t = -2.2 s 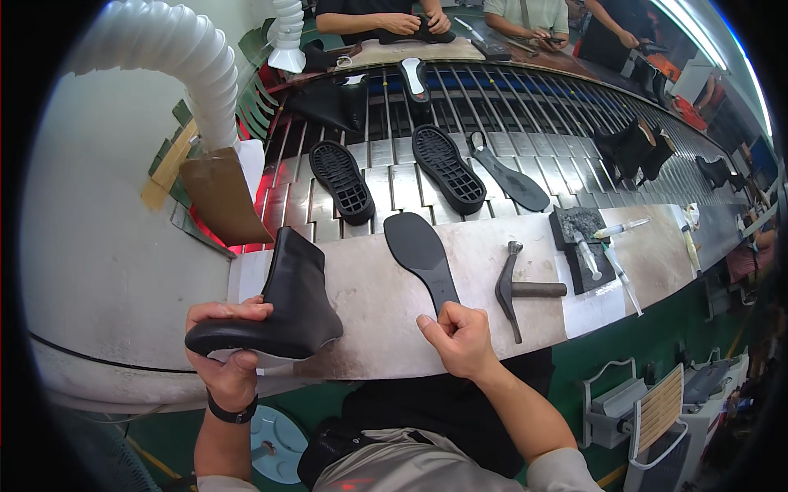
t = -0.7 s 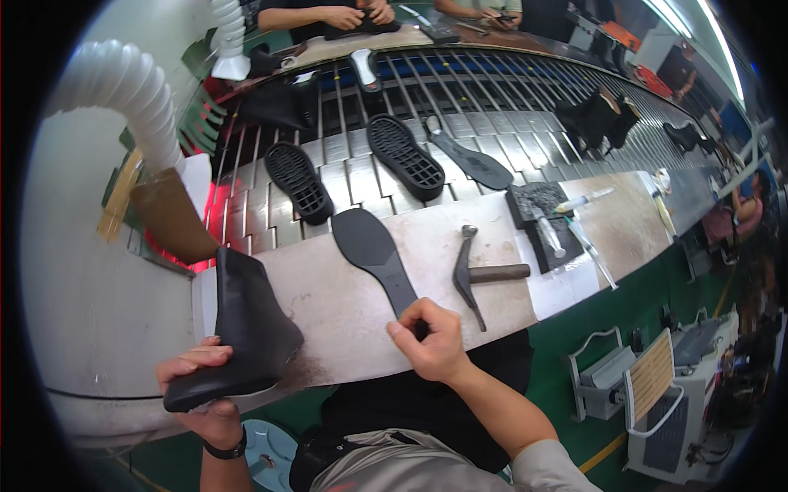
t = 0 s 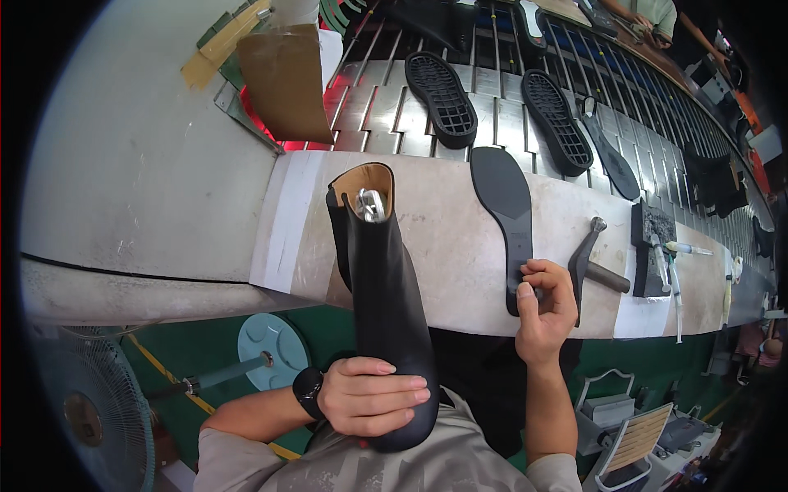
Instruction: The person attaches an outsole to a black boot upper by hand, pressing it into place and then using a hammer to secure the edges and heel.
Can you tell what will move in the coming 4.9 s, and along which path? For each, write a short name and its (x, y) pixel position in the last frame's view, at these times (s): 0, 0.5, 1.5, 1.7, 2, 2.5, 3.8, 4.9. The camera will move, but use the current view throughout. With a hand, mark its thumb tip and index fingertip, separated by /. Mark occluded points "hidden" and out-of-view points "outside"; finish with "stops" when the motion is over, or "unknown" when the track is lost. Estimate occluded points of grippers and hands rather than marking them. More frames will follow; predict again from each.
black leather ankle boot upper: (388, 301) (392, 316) (360, 303) (357, 306) (362, 312) (370, 314) (401, 321) (449, 306)
black high-heeled outsole: (510, 215) (513, 217) (508, 217) (508, 214) (500, 215) (498, 224) (541, 262) (573, 407)
left hand: (399, 404)/(405, 407) (404, 395)/(414, 398) (390, 395)/(400, 397) (391, 394)/(402, 395) (401, 396)/(413, 392) (421, 395)/(432, 388) (399, 397)/(420, 401) (466, 187)/(473, 118)
right hand: (524, 284)/(529, 277) (529, 301)/(544, 285) (512, 306)/(533, 285) (508, 306)/(524, 282) (503, 315)/(510, 289) (505, 328)/(508, 307) (527, 283)/(519, 285) (537, 435)/(523, 398)

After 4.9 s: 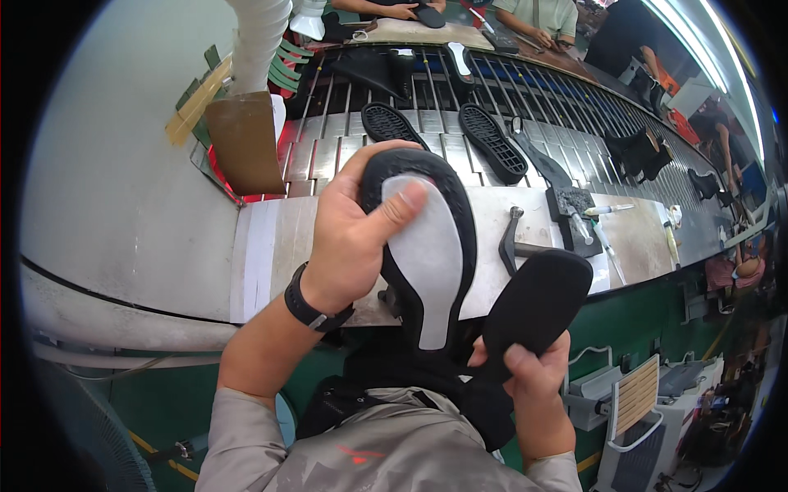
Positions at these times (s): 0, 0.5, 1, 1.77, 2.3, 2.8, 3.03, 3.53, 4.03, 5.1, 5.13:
black leather ankle boot upper: (422, 252) (425, 221) (413, 242) (401, 269) (441, 254) (442, 260) (445, 259) (360, 287) (347, 305) (412, 275) (414, 274)
black high-heeled outsole: (532, 314) (459, 308) (455, 296) (473, 276) (504, 218) (506, 216) (508, 221) (416, 341) (391, 354) (402, 300) (403, 299)
left hand: (418, 179)/(414, 147) (426, 229)/(453, 184) (457, 324)/(465, 213) (416, 165)/(480, 179) (437, 117)/(497, 131) (476, 138)/(506, 140) (487, 182)/(492, 131) (350, 345)/(390, 253) (336, 335)/(361, 276) (373, 305)/(375, 278) (373, 306)/(376, 278)
right hand: (515, 342)/(493, 320) (460, 333)/(432, 332) (462, 348)/(436, 332) (487, 290)/(453, 290) (526, 224)/(494, 220) (528, 216)/(500, 211) (533, 210)/(505, 207) (418, 368)/(419, 365) (381, 378)/(391, 374) (424, 310)/(433, 294) (425, 315)/(435, 296)

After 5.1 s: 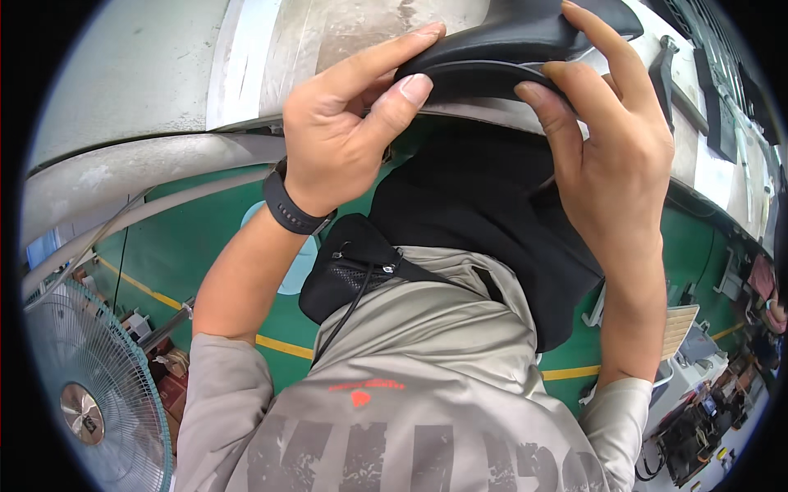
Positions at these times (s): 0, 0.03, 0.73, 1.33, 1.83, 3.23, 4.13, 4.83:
black leather ankle boot upper: (523, 34) (527, 34) (536, 21) (560, 22) (568, 14) (536, 26) outside (502, 2)
black high-heeled outsole: (490, 81) (493, 81) (515, 72) (550, 76) (564, 69) (616, 72) (519, 33) (560, 2)
left hand: (422, 83)/(434, 28) (423, 83)/(436, 29) (478, 66)/(459, 21) (499, 59)/(506, 21) (533, 67)/(508, 39) (638, 1)/outside unknown
right hand: (532, 116)/(562, 86) (530, 127)/(564, 93) (547, 105)/(584, 80) (582, 93)/(611, 83) (574, 87)/(610, 75) (707, 99)/(722, 73) (549, 49)/outside outside

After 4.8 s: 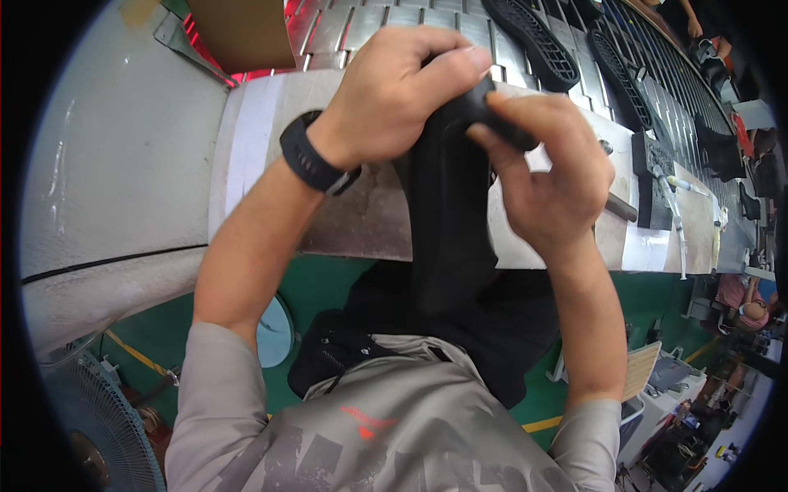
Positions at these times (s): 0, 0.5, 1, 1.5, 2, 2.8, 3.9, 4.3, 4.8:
black leather ankle boot upper: (431, 184) (453, 193) (451, 196) (452, 195) (437, 159) (445, 163) (476, 165) (482, 154) (487, 150)
black high-heeled outsole: (468, 197) (495, 208) (496, 216) (500, 188) (472, 162) (465, 206) (484, 200) (498, 195) (498, 189)
left hand: (474, 55)/(477, 75) (521, 59)/(497, 87) (523, 56)/(495, 86) (520, 70)/(499, 78) (459, 63)/(436, 32) (430, 270)/(429, 173) (466, 193)/(465, 109) (492, 194)/(467, 116) (485, 183)/(478, 107)
right hand: (480, 123)/(495, 98) (484, 128)/(513, 133) (482, 168)/(520, 181) (458, 207)/(524, 209) (464, 173)/(505, 131) (502, 205)/(516, 186) (511, 188)/(536, 133) (512, 187)/(533, 113) (510, 189)/(525, 113)

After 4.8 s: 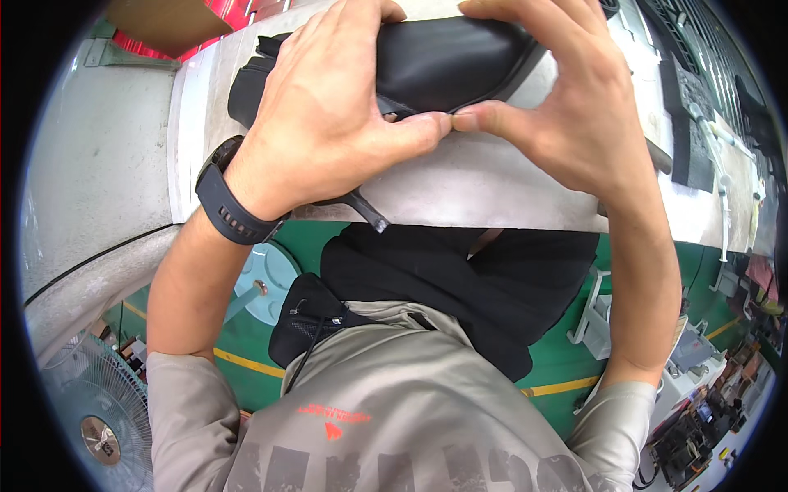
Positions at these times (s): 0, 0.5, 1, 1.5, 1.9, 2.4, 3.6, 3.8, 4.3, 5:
black leather ankle boot upper: (425, 68) (434, 143) (471, 136) (446, 184) (419, 182) (439, 170) (484, 156) (481, 156) (508, 74) (370, 120)
black high-heeled outsole: (449, 119) (432, 177) (462, 201) (464, 199) (455, 196) (468, 192) (503, 194) (513, 186) (607, 114) (606, 261)
cobbler's hammer: (656, 154) (603, 156) (652, 253) (656, 236) (604, 275) (468, 316) (606, 298) (675, 223) (695, 370) hidden
left hand: (431, 113)/(408, 16) (479, 160)/(497, 68) (509, 160)/(514, 99) (541, 112)/(515, 102) (549, 112)/(514, 100) (551, 116)/(509, 104) (492, 201)/(522, 97) (491, 201)/(521, 96) unknown
right hand: (468, 117)/(476, 10) (622, 180)/(604, 125) (626, 235)/(629, 179) (603, 209)/(612, 154) (561, 235)/(593, 194) (425, 262)/(458, 230) (572, 235)/(598, 195) (651, 161)/(647, 135) (656, 366)/(735, 264) unknown

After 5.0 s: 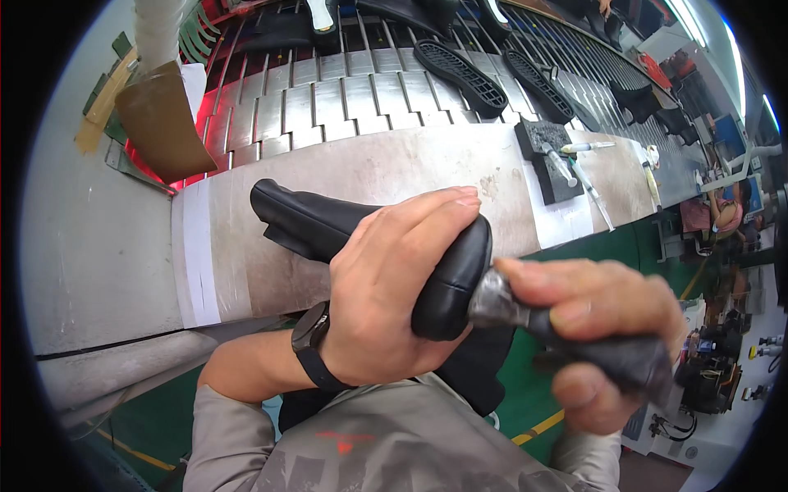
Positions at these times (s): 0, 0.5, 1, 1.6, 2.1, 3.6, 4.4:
black leather ankle boot upper: (345, 234) (338, 219) (333, 226) (343, 240) (337, 242) (328, 67) (328, 67)
black high-heeled outsole: (485, 264) (405, 236) (408, 250) (399, 260) (406, 282) (335, 111) (335, 111)
cobbler's hammer: (591, 344) (479, 357) (473, 379) (491, 307) (458, 207) (471, 188) (471, 188)
left hand: (468, 279)/(468, 190) (387, 292)/(389, 265) (379, 285)/(386, 266) (385, 292)/(388, 279) (412, 317)/(394, 299) (415, 184)/(413, 170) (394, 209)/(399, 191)
right hand: (555, 427)/(569, 307) (449, 357)/(448, 333) (440, 381)/(449, 352) (459, 309)/(453, 287) (420, 200)/(413, 202) (438, 66)/(440, 50) (544, 67)/(557, 63)

